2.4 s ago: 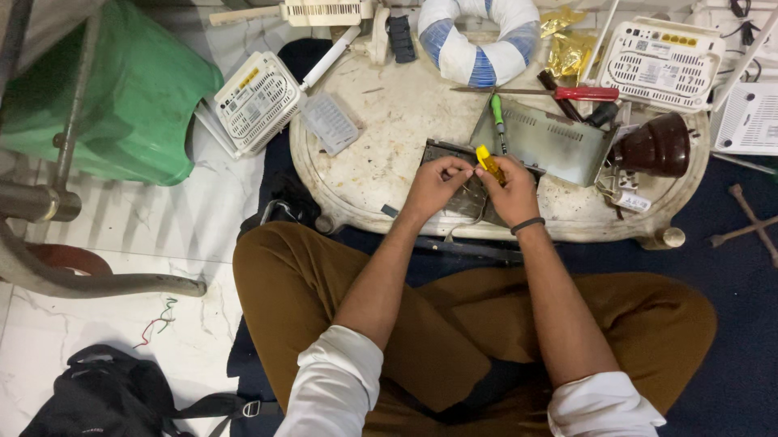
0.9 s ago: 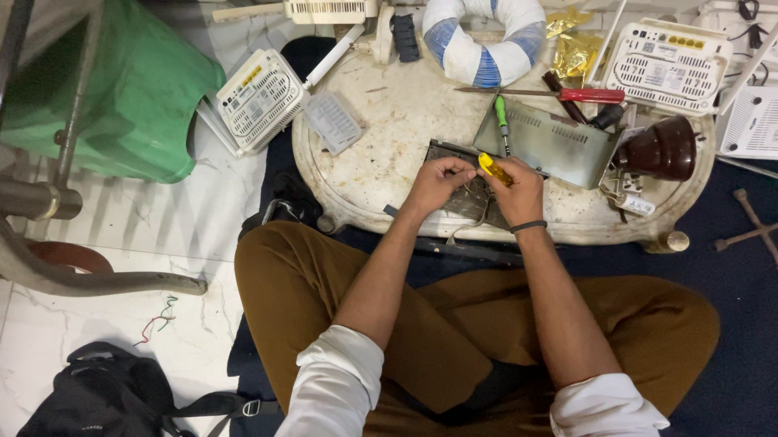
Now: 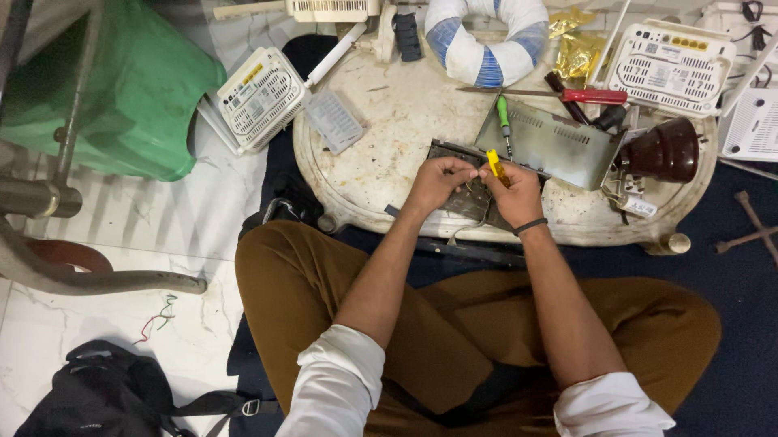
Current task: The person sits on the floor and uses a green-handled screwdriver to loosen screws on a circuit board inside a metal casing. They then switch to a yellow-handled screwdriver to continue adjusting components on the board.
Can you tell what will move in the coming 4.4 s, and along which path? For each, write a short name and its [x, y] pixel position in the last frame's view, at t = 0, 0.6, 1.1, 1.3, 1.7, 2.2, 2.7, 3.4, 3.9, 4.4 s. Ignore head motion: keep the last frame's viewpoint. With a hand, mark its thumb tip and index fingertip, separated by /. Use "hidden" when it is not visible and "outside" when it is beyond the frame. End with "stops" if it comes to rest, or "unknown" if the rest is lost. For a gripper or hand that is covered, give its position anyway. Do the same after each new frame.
yellow-handled screwdriver: [496, 166] [505, 163] [506, 163] [505, 164] [503, 163] [491, 171] [505, 166] [505, 159] [514, 160] [503, 167]
right hand: [482, 174]/[482, 173] [489, 173]/[484, 172] [489, 176]/[487, 175] [488, 177]/[486, 174] [486, 178]/[486, 177] [483, 178]/[501, 178] [492, 171]/[503, 160] [487, 175]/[488, 173] stops

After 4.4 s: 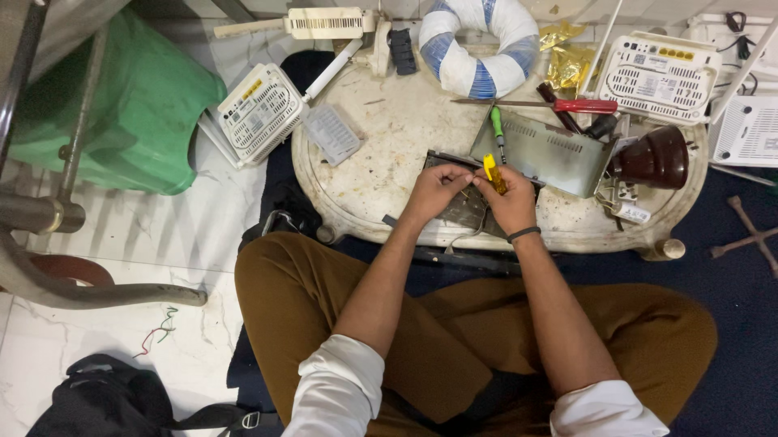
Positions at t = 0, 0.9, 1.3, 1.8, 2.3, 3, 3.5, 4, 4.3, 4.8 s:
yellow-handled screwdriver: [494, 174] [485, 180] [484, 168] [480, 171] [482, 168] [530, 161] [512, 186] [510, 182] [513, 177] [504, 185]
right hand: [476, 181]/[480, 175] [480, 184]/[493, 181] [481, 174]/[487, 162] [485, 174]/[479, 166] [483, 177]/[481, 163] [510, 163]/[492, 162] [483, 177]/[481, 169] [508, 169]/[483, 165] [496, 178]/[497, 150] [499, 169]/[495, 150]

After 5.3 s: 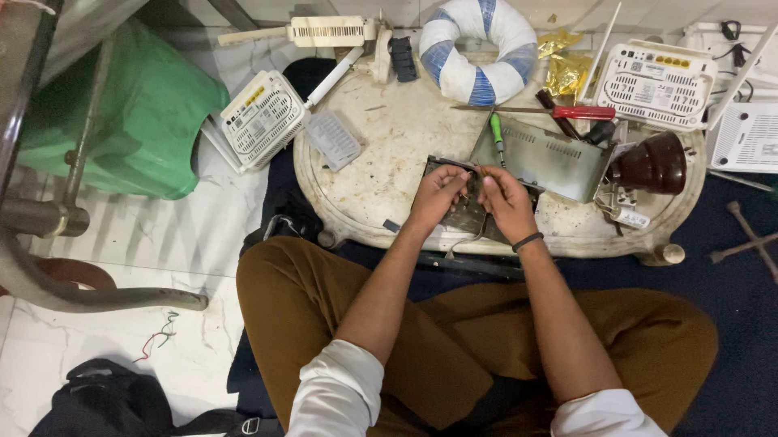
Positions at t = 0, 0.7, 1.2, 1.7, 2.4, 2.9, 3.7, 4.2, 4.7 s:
thin circuit board wires: [470, 188] [469, 186] [470, 186] [480, 186] [471, 185] [471, 184] [470, 184] [470, 184] [489, 186]
left hand: [464, 176]/[468, 178] [465, 174]/[468, 175] [465, 173]/[470, 176] [473, 189]/[474, 189] [468, 177]/[472, 181] [467, 176]/[470, 181] [466, 177]/[468, 182] [467, 177]/[468, 181] [480, 188]/[478, 188]
right hand: [486, 181]/[479, 172] [473, 186]/[471, 164] [474, 184]/[469, 167] [486, 173]/[484, 161] [475, 181]/[468, 169] [475, 183]/[469, 166] [475, 184]/[468, 168] [474, 184]/[467, 171] [496, 170]/[494, 158]

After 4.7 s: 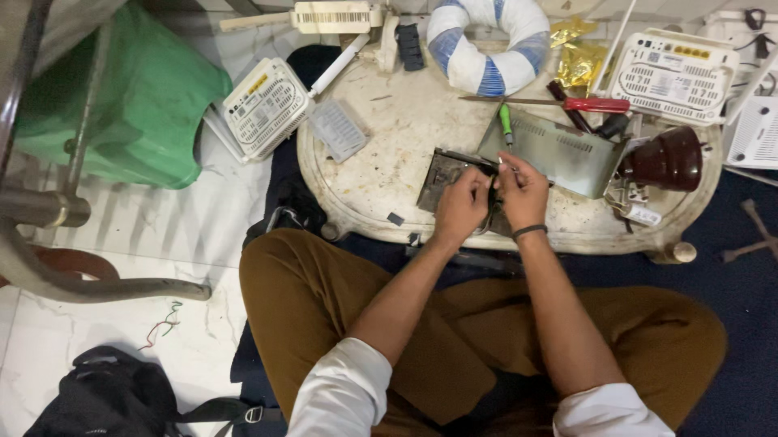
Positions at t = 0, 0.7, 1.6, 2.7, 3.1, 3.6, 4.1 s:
yellow-handled screwdriver: hidden [498, 182] [508, 206] [500, 186] stops
thin circuit board wires: [494, 183] [478, 180] stops
right hand: [500, 166]/[499, 154] [484, 176]/[487, 171] [488, 181]/[486, 183] [481, 180]/[482, 175] stops

